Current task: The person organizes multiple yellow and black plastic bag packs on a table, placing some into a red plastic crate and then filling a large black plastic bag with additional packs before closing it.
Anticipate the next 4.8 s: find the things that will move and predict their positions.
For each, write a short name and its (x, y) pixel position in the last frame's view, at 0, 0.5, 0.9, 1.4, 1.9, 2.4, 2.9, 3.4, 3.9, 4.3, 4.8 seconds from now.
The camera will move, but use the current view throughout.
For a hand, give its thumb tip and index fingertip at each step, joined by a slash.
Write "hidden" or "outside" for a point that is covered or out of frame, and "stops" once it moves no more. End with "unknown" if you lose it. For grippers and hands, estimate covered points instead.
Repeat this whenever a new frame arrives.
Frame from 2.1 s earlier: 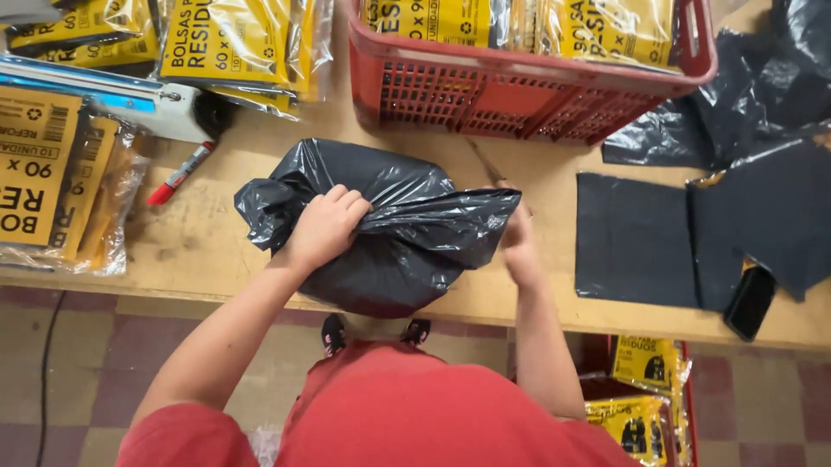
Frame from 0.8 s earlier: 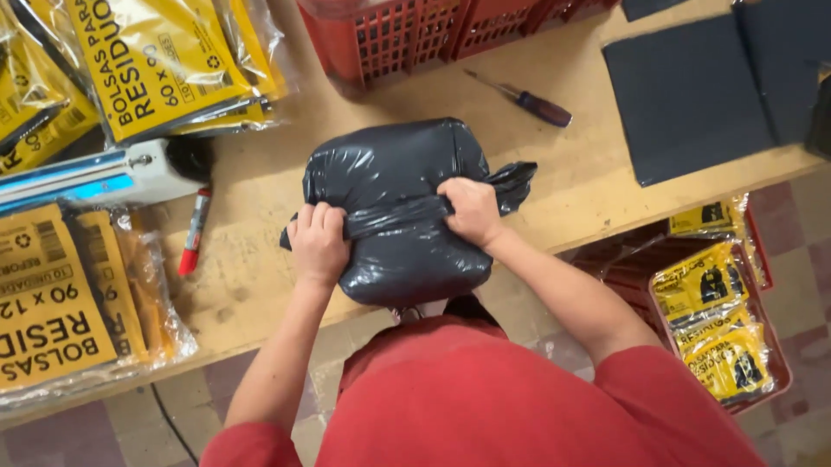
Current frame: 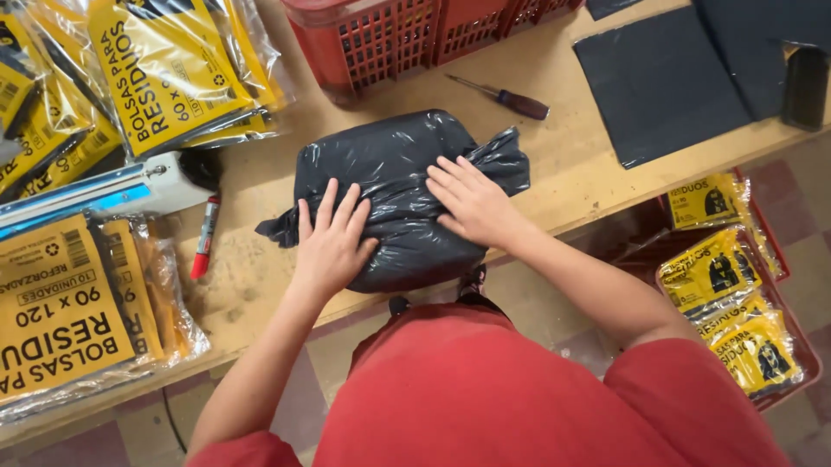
filled black plastic bag: (390, 201) (387, 203) (393, 208) (392, 204) (415, 226) (415, 224) (410, 214) (409, 214) (409, 202) (403, 209) (397, 207)
left hand: (372, 239)/(364, 204) (360, 231)/(342, 225) (345, 218)/(342, 236) (351, 216)/(284, 190) (367, 226)/(340, 244) (452, 240)/(451, 249) (455, 196)/(455, 217) (395, 200)/(393, 202) (416, 202)/(425, 179) (408, 221)/(409, 211) (400, 201)/(394, 202)
right hand: (435, 214)/(426, 181) (433, 190)/(445, 188) (434, 190)/(445, 189) (433, 183)/(468, 164) (471, 207)/(483, 228) (359, 182)/(370, 186) (361, 211)/(377, 217) (418, 212)/(431, 212) (418, 200)/(424, 206) (415, 209)/(417, 206) (410, 202)/(410, 199)

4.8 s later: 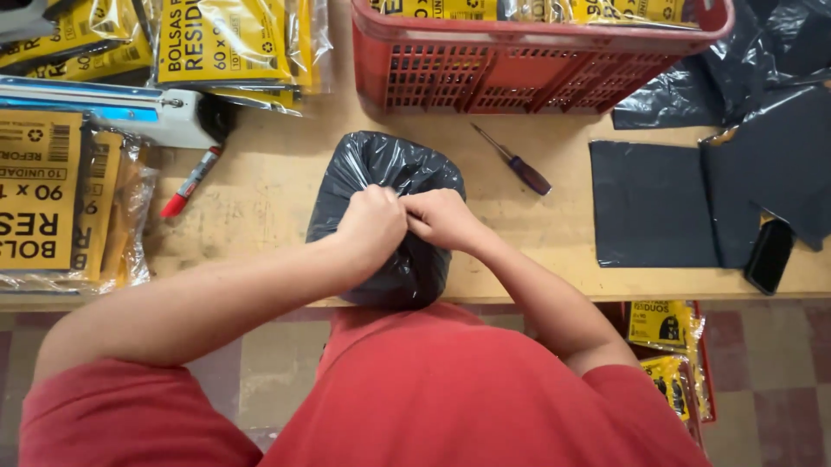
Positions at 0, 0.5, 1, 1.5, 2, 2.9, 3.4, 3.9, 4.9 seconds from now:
filled black plastic bag: (387, 218) (386, 219) (379, 209) (381, 212) (384, 213) (382, 212) (383, 212) (384, 212) (377, 167)
left hand: (391, 214)/(386, 213) (378, 231)/(365, 227) (377, 227)/(352, 232) (367, 242)/(355, 236) (410, 199)/(396, 186) (379, 235)/(385, 221) (385, 204)/(381, 201) (339, 191)/(339, 185) (252, 179)/(243, 167)
right hand: (401, 218)/(401, 215) (397, 214)/(409, 208) (397, 207)/(419, 198) (400, 194)/(412, 210) (396, 209)/(401, 225) (391, 231)/(391, 240) (395, 219)/(388, 222) (428, 232)/(436, 224) (429, 182)/(458, 163)

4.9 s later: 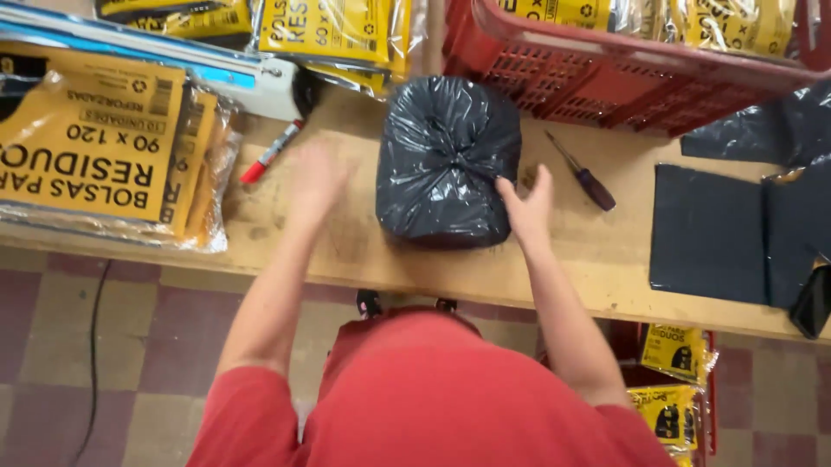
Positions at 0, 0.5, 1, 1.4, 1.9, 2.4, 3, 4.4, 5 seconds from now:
filled black plastic bag: (448, 161) (445, 163) (445, 163) (445, 178) (454, 183) (464, 183) (464, 183) (454, 175) (453, 170)
red and grey marker: (274, 150) (406, 289) (548, 321) (433, 284) (425, 281) (549, 271) (478, 259) (299, 174) (299, 174)
red marker cap: (253, 173) (367, 292) (432, 267) (469, 202) (468, 197) (466, 255) (443, 286) (278, 194) (278, 194)
left hand: (334, 157)/(325, 143) (379, 305)/(378, 286) (454, 290)/(437, 290) (480, 217)/(477, 194) (479, 210)/(476, 194) (483, 271)/(470, 256) (455, 297)/(447, 287) (347, 208)/(342, 199) (458, 129)/(436, 142)
right hand: (504, 182)/(534, 168) (418, 324)/(408, 287) (523, 323)/(523, 299) (430, 282)/(434, 269) (427, 280)/(430, 267) (541, 272)/(540, 261) (474, 270)/(476, 262) (464, 175)/(466, 165) (464, 187)/(475, 198)

